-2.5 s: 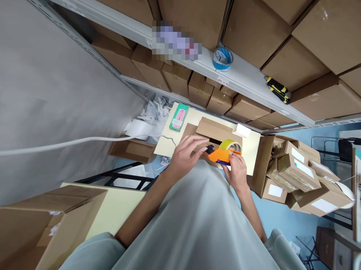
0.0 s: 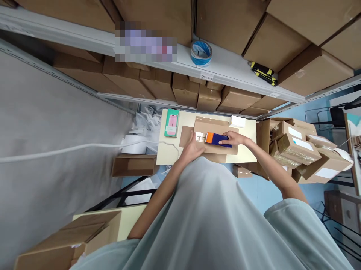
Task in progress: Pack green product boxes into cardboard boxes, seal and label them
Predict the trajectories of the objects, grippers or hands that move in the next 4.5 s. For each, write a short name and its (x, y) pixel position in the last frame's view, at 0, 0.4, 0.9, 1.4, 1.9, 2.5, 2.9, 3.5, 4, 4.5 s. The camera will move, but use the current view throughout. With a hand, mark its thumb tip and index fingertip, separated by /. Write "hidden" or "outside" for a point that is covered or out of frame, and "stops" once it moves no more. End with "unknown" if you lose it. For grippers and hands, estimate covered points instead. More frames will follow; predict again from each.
orange and blue tape dispenser: (218, 140) (222, 139) (257, 141) (259, 140) (258, 143) (247, 144) (247, 142) (246, 90) (235, 62) (238, 64)
cardboard shipping box: (214, 136) (217, 138) (220, 138) (220, 137) (219, 137) (219, 137) (219, 138) (223, 142) (223, 142) (229, 137)
left hand: (205, 146)/(196, 131) (210, 153)/(203, 129) (213, 152)/(201, 129) (215, 150)/(202, 129) (215, 150)/(201, 129) (214, 151)/(202, 129) (215, 152)/(202, 130) (250, 112)/(235, 85) (247, 99)/(230, 75) (231, 131)/(220, 115)
right hand: (218, 145)/(224, 143) (219, 147)/(226, 145) (259, 146)/(260, 145) (260, 137)/(262, 139) (257, 148)/(259, 148) (247, 148)/(247, 147) (245, 148)/(246, 146) (244, 98)/(247, 96) (235, 69)/(239, 66) (250, 114)/(248, 109)

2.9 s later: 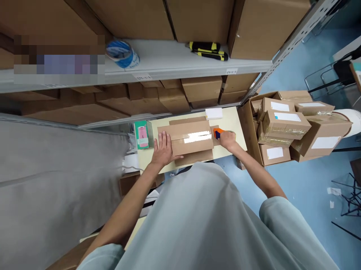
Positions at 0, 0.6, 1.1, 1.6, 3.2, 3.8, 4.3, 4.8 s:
orange and blue tape dispenser: (220, 133) (177, 75) (159, 45) (162, 47) stops
cardboard shipping box: (186, 138) (174, 144) (174, 144) (182, 136) (184, 138) (182, 141) (180, 141) (169, 137)
left hand: (186, 153)/(168, 134) (186, 101)/(160, 73) (178, 86)/(153, 64) (189, 128)/(176, 113) (169, 135)/(159, 130) (172, 138)/(157, 133) (163, 136)/(161, 133) (133, 140)/(148, 140)
right hand: (218, 140)/(222, 138) (180, 86)/(186, 83) (162, 54)/(170, 50) (203, 102)/(205, 96) (208, 128)/(211, 123) (205, 132)/(207, 126) (209, 130)/(203, 133) (216, 131)/(207, 130)

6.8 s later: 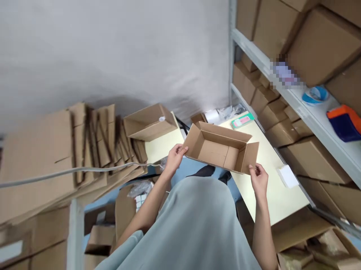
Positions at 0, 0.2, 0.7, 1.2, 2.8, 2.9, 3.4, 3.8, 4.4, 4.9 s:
cardboard shipping box: (220, 149) (196, 147) (147, 147) (135, 142) (137, 137) stops
bunch of crumpled paper: hidden hidden (163, 117) (163, 117) hidden (165, 122) (158, 118) (145, 105) (167, 133) (166, 142)
left hand: (190, 147)/(186, 149) (163, 154)/(162, 155) (125, 165)/(123, 166) (117, 159)/(117, 158) (119, 132)/(121, 129) stops
right hand: (250, 165)/(251, 165) (229, 155)/(232, 154) (177, 141)/(186, 141) (158, 134)/(168, 134) unknown

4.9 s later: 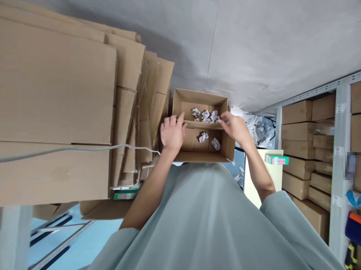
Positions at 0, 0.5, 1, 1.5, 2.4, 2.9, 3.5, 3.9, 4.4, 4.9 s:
cardboard shipping box: (203, 143) (204, 145) (205, 143) (204, 142) (203, 144) (204, 150) (244, 176) (265, 194) (277, 204) (287, 212)
crumpled paper ball: (214, 116) (214, 116) (205, 109) (213, 136) (216, 151) stops
left hand: (185, 124)/(183, 114) (185, 124)/(182, 113) (185, 125)/(183, 118) (186, 125)/(183, 119) (183, 130)/(176, 111) (173, 154)/(171, 134) (236, 173)/(246, 161) (266, 186)/(275, 179) (287, 195)/(294, 191) (288, 180)/(288, 173)
right hand: (220, 121)/(219, 117) (209, 117)/(207, 110) (208, 110)/(206, 105) (216, 138)/(216, 135) (235, 148)/(239, 147) (238, 167)/(235, 168) (266, 205)/(263, 205) (280, 228)/(277, 229) (287, 240)/(284, 241) (310, 230)/(302, 231)

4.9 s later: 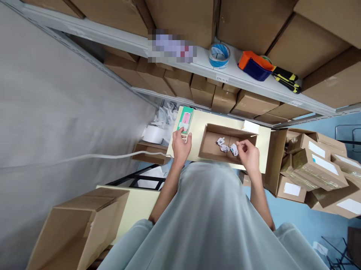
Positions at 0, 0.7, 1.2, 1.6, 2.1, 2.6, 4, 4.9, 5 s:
cardboard shipping box: (227, 145) (227, 146) (227, 146) (227, 146) (227, 146) (227, 146) (228, 144) (131, 247) (115, 266)
green product box with pink picture: (186, 120) (185, 119) (182, 124) (205, 137) (231, 148) (228, 146) (118, 229) stops
left hand: (189, 134)/(184, 128) (188, 132)/(176, 124) (185, 137)/(181, 133) (195, 157)/(189, 136) (212, 151)/(224, 139) (212, 148)/(220, 141) (200, 142)/(194, 133) outside outside
right hand: (237, 142)/(238, 148) (192, 128)/(193, 131) (210, 133)/(210, 136) (225, 145)/(231, 124) (241, 157)/(245, 146) (243, 154)/(241, 147) (253, 157)/(252, 160) (165, 216)/(173, 215) (147, 227)/(156, 225)

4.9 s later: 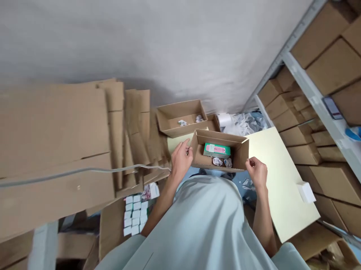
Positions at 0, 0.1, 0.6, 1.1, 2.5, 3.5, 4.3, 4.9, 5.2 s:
cardboard shipping box: (219, 151) (204, 149) (182, 137) (183, 137) (185, 139) (185, 141) (184, 139) stops
bunch of crumpled paper: (182, 123) (182, 123) (182, 123) (182, 123) (175, 113) (178, 138) (191, 134) stops
left hand: (189, 148)/(190, 140) (175, 149)/(175, 141) (154, 148)/(150, 138) (164, 130)/(165, 127) (160, 130)/(166, 130) (162, 130)/(166, 126) stops
right hand: (248, 160)/(247, 166) (234, 154)/(235, 159) (209, 136)/(212, 141) (198, 106)/(200, 109) (177, 115)/(176, 113) (175, 139)/(170, 127) (187, 114)/(185, 112) (191, 116)/(188, 114) (196, 114)/(195, 112)

